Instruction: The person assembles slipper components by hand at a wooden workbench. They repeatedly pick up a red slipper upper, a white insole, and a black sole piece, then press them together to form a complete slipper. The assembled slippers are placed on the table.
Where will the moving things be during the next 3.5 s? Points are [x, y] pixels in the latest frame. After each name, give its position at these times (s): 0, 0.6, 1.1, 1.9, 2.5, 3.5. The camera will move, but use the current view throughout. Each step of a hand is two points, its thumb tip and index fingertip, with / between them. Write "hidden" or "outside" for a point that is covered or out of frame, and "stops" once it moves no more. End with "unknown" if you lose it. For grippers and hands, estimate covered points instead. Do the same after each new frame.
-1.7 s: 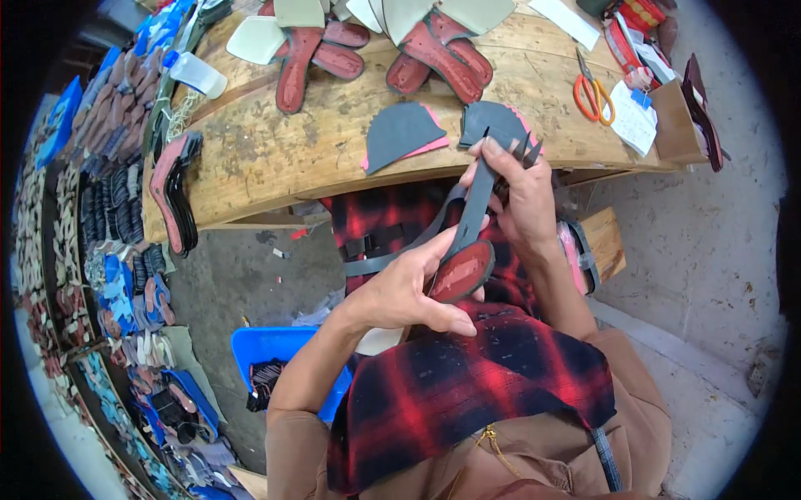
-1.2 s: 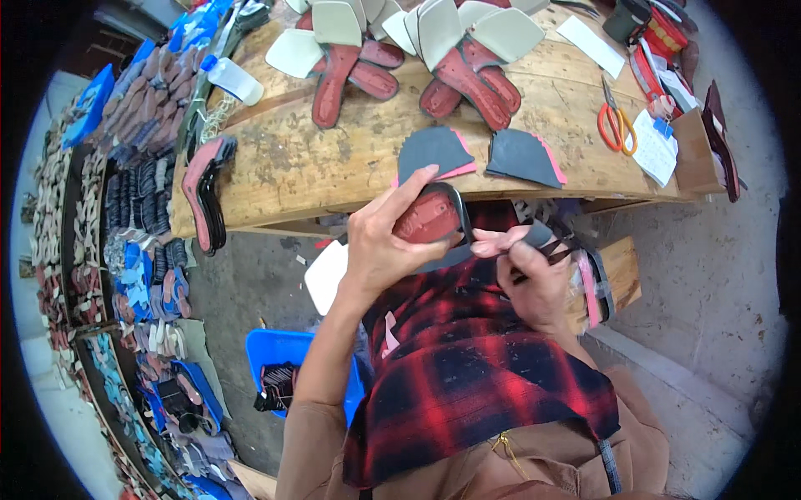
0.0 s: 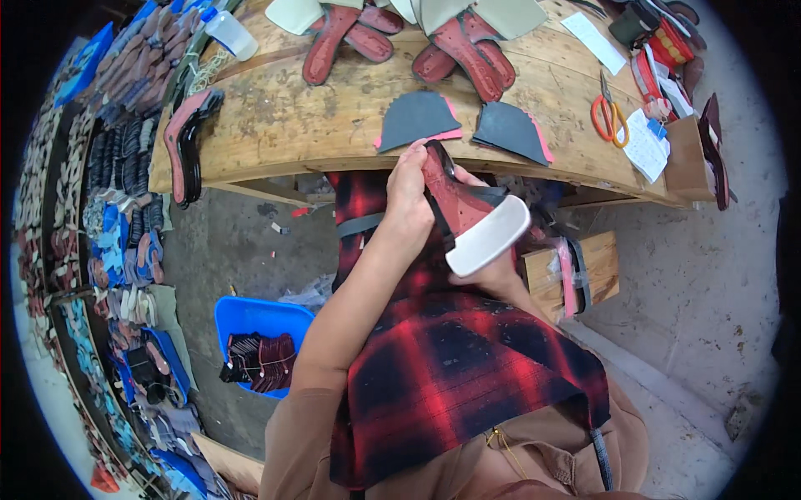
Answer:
red insole with white toe pad: [468, 215] [712, 235] [477, 176] [422, 204] [407, 254] [354, 274]
long black edging strip: [491, 196] [370, 240] [471, 160] [467, 165] [435, 196] [347, 231]
left hand: [423, 148]/[438, 141] [446, 255]/[443, 252] [445, 278]/[441, 184] [413, 261]/[411, 197] [424, 318]/[398, 234] [365, 330]/[351, 237]
right hand: [452, 251]/[456, 190] [736, 265]/[727, 221] [494, 228]/[446, 166] [421, 222]/[426, 167] [449, 173]/[449, 184] [402, 219]/[386, 251]

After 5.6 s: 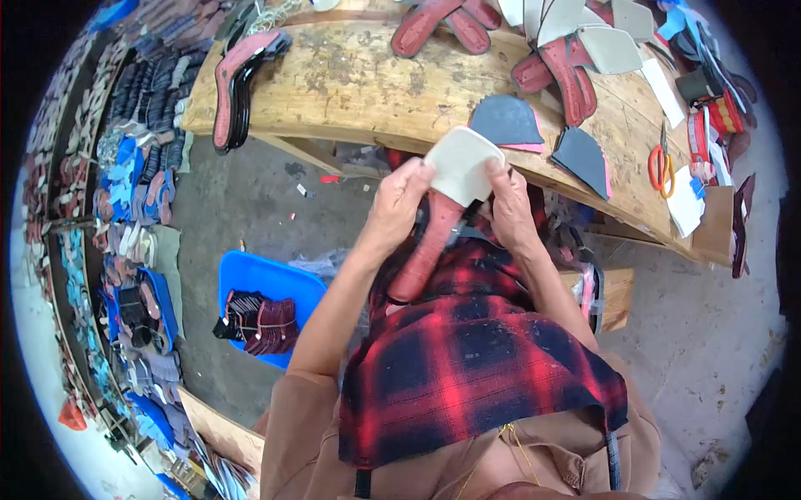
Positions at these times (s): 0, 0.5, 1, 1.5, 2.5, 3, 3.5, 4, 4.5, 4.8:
red insole with white toe pad: [443, 207] [397, 119] [476, 153] [430, 135] [520, 176] [527, 172] [489, 192] [530, 167] [501, 152] [473, 178]
black toe cover piece: [506, 120] [506, 120] [506, 120] [506, 120] [548, 89] [653, 99] [604, 86] [579, 110] [573, 124] [505, 168]
black toe cover piece: hidden hidden hidden hidden [507, 117] [613, 94] [529, 103] [530, 110] [537, 108] [537, 108]
small black thread snips: hidden hidden hidden hidden hidden [673, 150] [635, 134] [604, 142] [592, 151] [584, 158]
left hand: [431, 172]/[437, 174] [344, 83]/[366, 84] [437, 112]/[478, 116] [381, 114]/[448, 116] [503, 209]/[499, 188] [505, 201]/[505, 173] [498, 236]/[494, 205] [507, 195]/[529, 148] [510, 202]/[508, 172] [495, 217]/[499, 194]
right hand: [483, 159]/[468, 164] [434, 201]/[433, 205] [489, 123]/[481, 144] [496, 171]/[491, 170] [573, 101]/[571, 97] [674, 121]/[672, 126] [631, 105]/[626, 110] [600, 121]/[595, 124] [575, 172]/[579, 160] [558, 162]/[551, 154]

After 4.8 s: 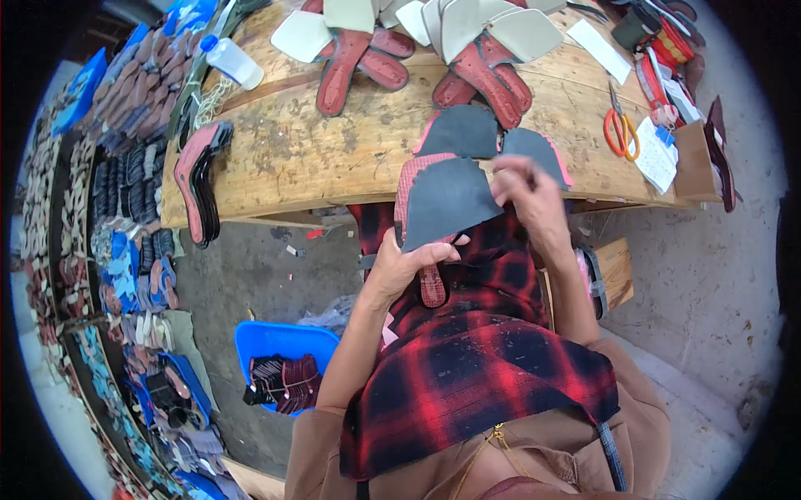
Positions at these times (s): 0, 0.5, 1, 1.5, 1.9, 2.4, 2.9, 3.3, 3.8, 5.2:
red insole with white toe pad: [421, 219] [424, 225] [449, 238] [445, 231] [441, 227] [444, 220] [441, 213] [348, 213] [311, 191] [185, 179]
long black edging strip: [437, 263] [437, 263] [437, 263] [437, 263] [437, 263] [437, 263] [437, 263] [437, 263] [437, 263] [410, 274]
black toe cover piece: [448, 200] [476, 176] [482, 186] [475, 175] [472, 174] [464, 173] [436, 172] [363, 180] [310, 174] hidden
stack of gray and pink toe covers: [457, 135] [457, 135] [457, 135] [457, 135] [457, 135] [457, 135] [457, 135] [457, 136] [441, 156] [439, 151]
small black thread snips: [528, 162] [511, 184] [502, 200] [500, 200] [500, 202] [504, 199] [499, 201] hidden hidden hidden
left hand: [449, 251]/[452, 225] [425, 270]/[435, 233] [443, 278]/[450, 243] [448, 265]/[463, 243] [443, 258]/[460, 240] [439, 238]/[437, 209] [449, 248]/[418, 221] [373, 243]/[344, 234] [329, 227]/[291, 216] [365, 249]/[394, 241]
right hand: [501, 175]/[494, 168] [491, 183]/[484, 197] [479, 196]/[466, 198] [487, 189]/[467, 195] [486, 191]/[464, 201] [490, 191]/[474, 190] [481, 191]/[471, 182] [456, 172]/[460, 142] [435, 187]/[433, 151] [456, 258]/[459, 261]

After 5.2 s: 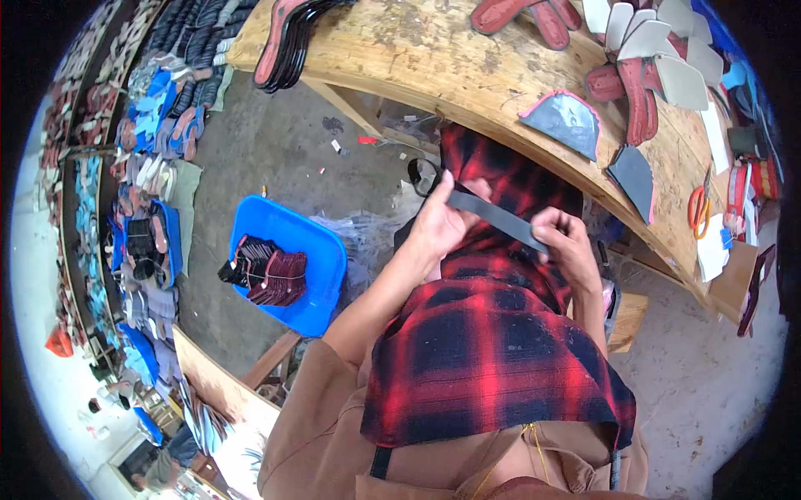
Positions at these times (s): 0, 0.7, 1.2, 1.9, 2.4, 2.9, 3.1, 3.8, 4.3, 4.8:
red insole with white toe pad: [503, 10] [503, 10] [503, 10] [503, 10] [503, 10] [503, 10] [503, 10] [503, 10] [503, 10] outside
long black edging strip: [494, 216] [517, 188] [493, 115] [555, 209] [566, 224] [523, 218] [501, 203] [428, 197] [501, 234] [526, 233]
left hand: [442, 172]/[472, 180] [525, 151]/[533, 133] [298, 18]/[273, 1] [293, 92]/[298, 81] [569, 240]/[555, 218] [381, 183]/[370, 169] [319, 153]/[313, 151] [186, 138]/[188, 139] [365, 122]/[371, 125] outside
right hand: [538, 226]/[536, 231] [533, 205]/[536, 191] [717, 269]/[709, 277] [728, 367]/[732, 366] [603, 235]/[587, 242] [669, 273]/[666, 297] [678, 278]/[672, 298] [689, 289]/[684, 303] [621, 260]/[625, 251] [552, 187]/[538, 173]

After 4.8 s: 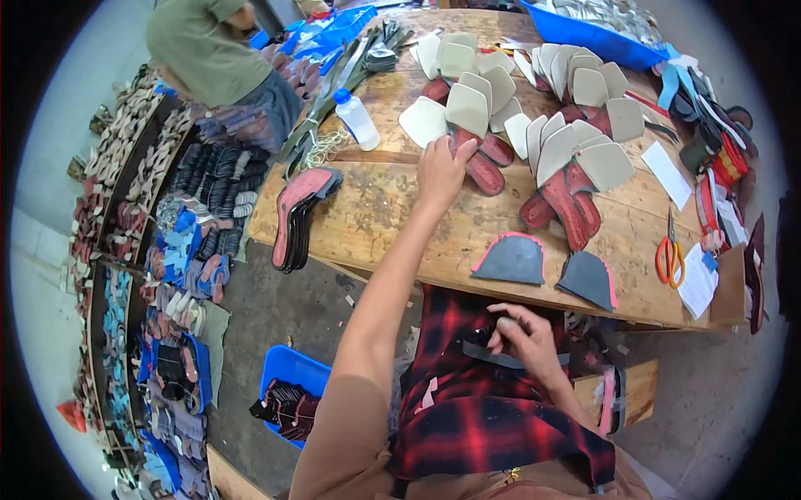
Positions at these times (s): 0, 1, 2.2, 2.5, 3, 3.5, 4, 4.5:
red insole with white toe pad: [463, 135] [466, 140] [484, 288] [504, 301] [508, 318] [507, 318] [564, 293] [534, 381]
long black edging strip: [503, 357] [506, 353] [554, 307] [565, 312] [543, 319] [538, 313] [516, 368] hidden
small black thread snips: hidden hidden hidden [594, 306] [564, 300] [565, 305] hidden hidden
left hand: [478, 151]/[457, 149] [482, 156]/[453, 152] [501, 300]/[503, 296] [518, 305]/[525, 307] [527, 321]/[535, 320] [526, 322]/[527, 319] [523, 283]/[515, 263] [510, 398]/[542, 342]
right hand: [504, 322]/[493, 313] [502, 328]/[497, 324] [558, 311]/[559, 302] [568, 296]/[565, 291] [546, 293]/[545, 291] [541, 295]/[540, 296] [598, 279]/[598, 294] [529, 341]/[527, 350]

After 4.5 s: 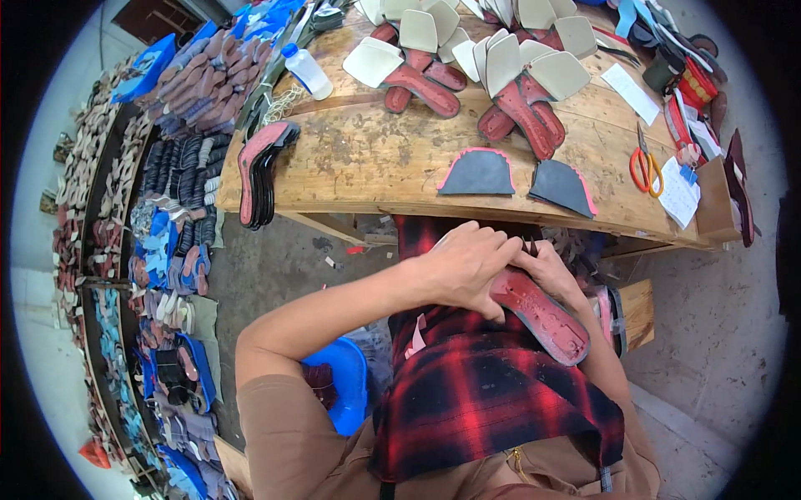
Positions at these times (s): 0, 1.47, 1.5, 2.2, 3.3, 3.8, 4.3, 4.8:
red insole with white toe pad: [519, 297] [514, 278] [512, 275] [504, 298] [498, 300] [445, 238] [450, 257] [504, 207]
long black edging strip: hidden [542, 241] [539, 238] [536, 260] [558, 239] [489, 154] [571, 225] [561, 174]
small black thread snips: hidden hidden hidden [580, 237] hidden [521, 145] [599, 231] [569, 196]
left hand: [497, 316]/[519, 248] [506, 314]/[517, 279] [511, 311]/[521, 276] [517, 323]/[525, 293] [482, 289]/[469, 297] [492, 267]/[471, 202] [490, 275]/[493, 217] [539, 181]/[510, 143]
right hand: [505, 253]/[505, 265] [582, 251]/[549, 257] [584, 254]/[549, 257] [561, 233]/[552, 241] [578, 238]/[561, 250] [504, 130]/[475, 123] [578, 216]/[562, 222] [538, 174]/[535, 161]

